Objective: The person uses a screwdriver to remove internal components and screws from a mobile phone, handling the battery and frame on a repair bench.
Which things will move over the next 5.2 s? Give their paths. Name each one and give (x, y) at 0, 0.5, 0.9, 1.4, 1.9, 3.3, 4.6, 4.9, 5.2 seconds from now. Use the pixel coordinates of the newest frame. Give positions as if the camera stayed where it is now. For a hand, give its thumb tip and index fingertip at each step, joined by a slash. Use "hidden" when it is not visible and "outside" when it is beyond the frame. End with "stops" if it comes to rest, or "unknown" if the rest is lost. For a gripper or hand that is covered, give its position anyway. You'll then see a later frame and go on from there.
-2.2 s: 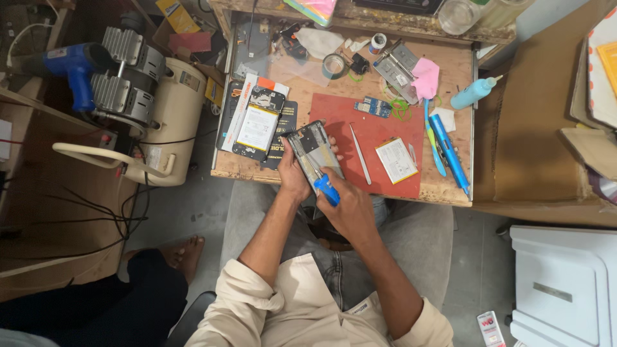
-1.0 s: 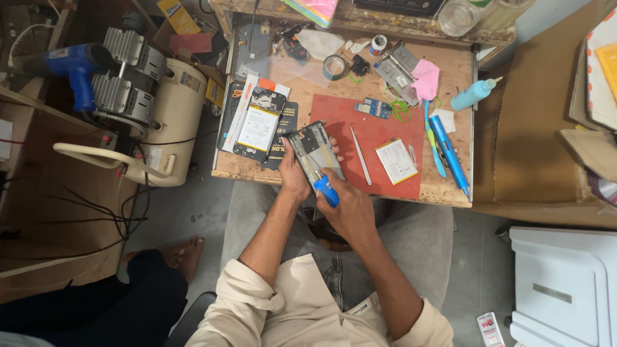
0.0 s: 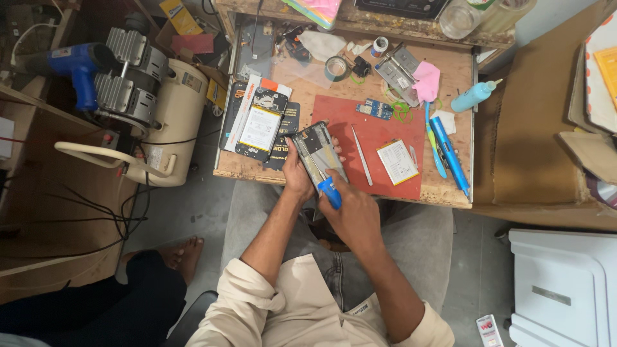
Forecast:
blue electric screwdriver: (330, 193) (327, 196) (329, 193) (331, 192) (325, 195) (330, 196) (323, 202) stops
right hand: (322, 194)/(330, 170) (320, 199)/(325, 175) (322, 195)/(331, 169) (323, 195)/(329, 169) (319, 198)/(325, 173) (324, 202)/(328, 176) (315, 203)/(320, 181) (310, 206)/(311, 186) (311, 206)/(313, 183)

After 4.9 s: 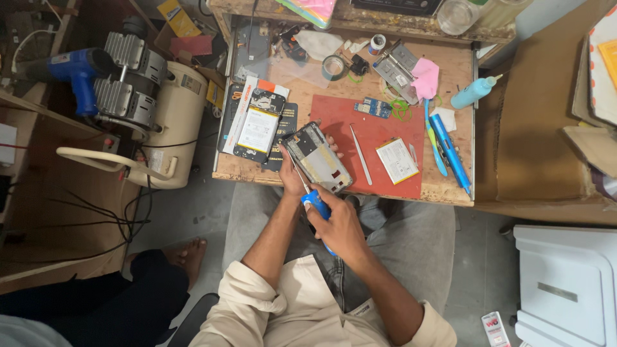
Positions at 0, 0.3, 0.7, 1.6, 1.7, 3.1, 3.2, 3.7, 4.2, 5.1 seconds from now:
blue electric screwdriver: (316, 205) (317, 204) (325, 198) (325, 198) (324, 199) (331, 195) (330, 195) (332, 194) (331, 194) (344, 189)
right hand: (308, 207)/(309, 187) (310, 207)/(311, 184) (317, 202)/(322, 173) (316, 202)/(321, 175) (316, 202)/(320, 176) (324, 197)/(330, 172) (323, 198)/(329, 173) (323, 197)/(329, 171) (323, 197)/(330, 172) (336, 190)/(343, 163)

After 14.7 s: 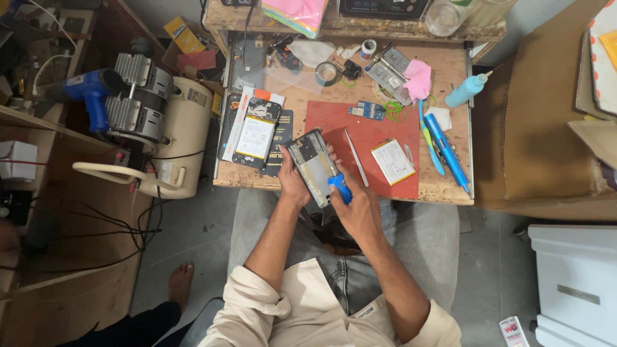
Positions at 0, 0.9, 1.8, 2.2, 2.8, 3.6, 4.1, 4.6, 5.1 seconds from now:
grey phone frame: (314, 168) (314, 168) (314, 169) (314, 169) (315, 168) (315, 169) (314, 169) (324, 162) (337, 144)
left hand: (278, 145)/(319, 130) (277, 145)/(319, 129) (277, 147)/(318, 132) (277, 146)/(318, 130) (277, 145)/(319, 130) (277, 146)/(318, 130) (278, 147)/(319, 133) (287, 156)/(317, 130) (325, 173)/(315, 125)
right hand: (333, 189)/(340, 163) (331, 191)/(338, 165) (332, 192)/(337, 166) (331, 191)/(338, 165) (332, 190)/(338, 166) (330, 192)/(336, 166) (330, 192)/(337, 166) (333, 189)/(340, 163) (336, 202)/(335, 175)

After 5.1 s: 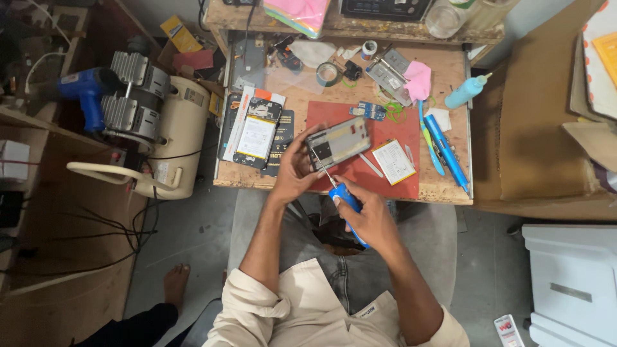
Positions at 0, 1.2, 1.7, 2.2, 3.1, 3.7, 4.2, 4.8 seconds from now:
grey phone frame: (338, 144) (343, 132) (362, 158) (369, 160) (367, 160) (368, 159) (362, 155) (324, 138)
blue electric screwdriver: (344, 200) (333, 202) (360, 191) (369, 188) (368, 188) (373, 185) (365, 179) (354, 223)
left hand: (326, 173)/(316, 125) (310, 165)/(308, 124) (325, 159)/(334, 142) (324, 157)/(319, 159) (318, 154)/(314, 165) (301, 146)/(309, 141) (323, 159)/(350, 149) (301, 151)/(335, 139)
right hand: (337, 202)/(336, 175) (326, 206)/(330, 180) (357, 193)/(362, 165) (367, 188)/(371, 161) (366, 187)/(369, 161) (374, 183)/(371, 159) (359, 184)/(361, 155) (348, 225)/(353, 202)

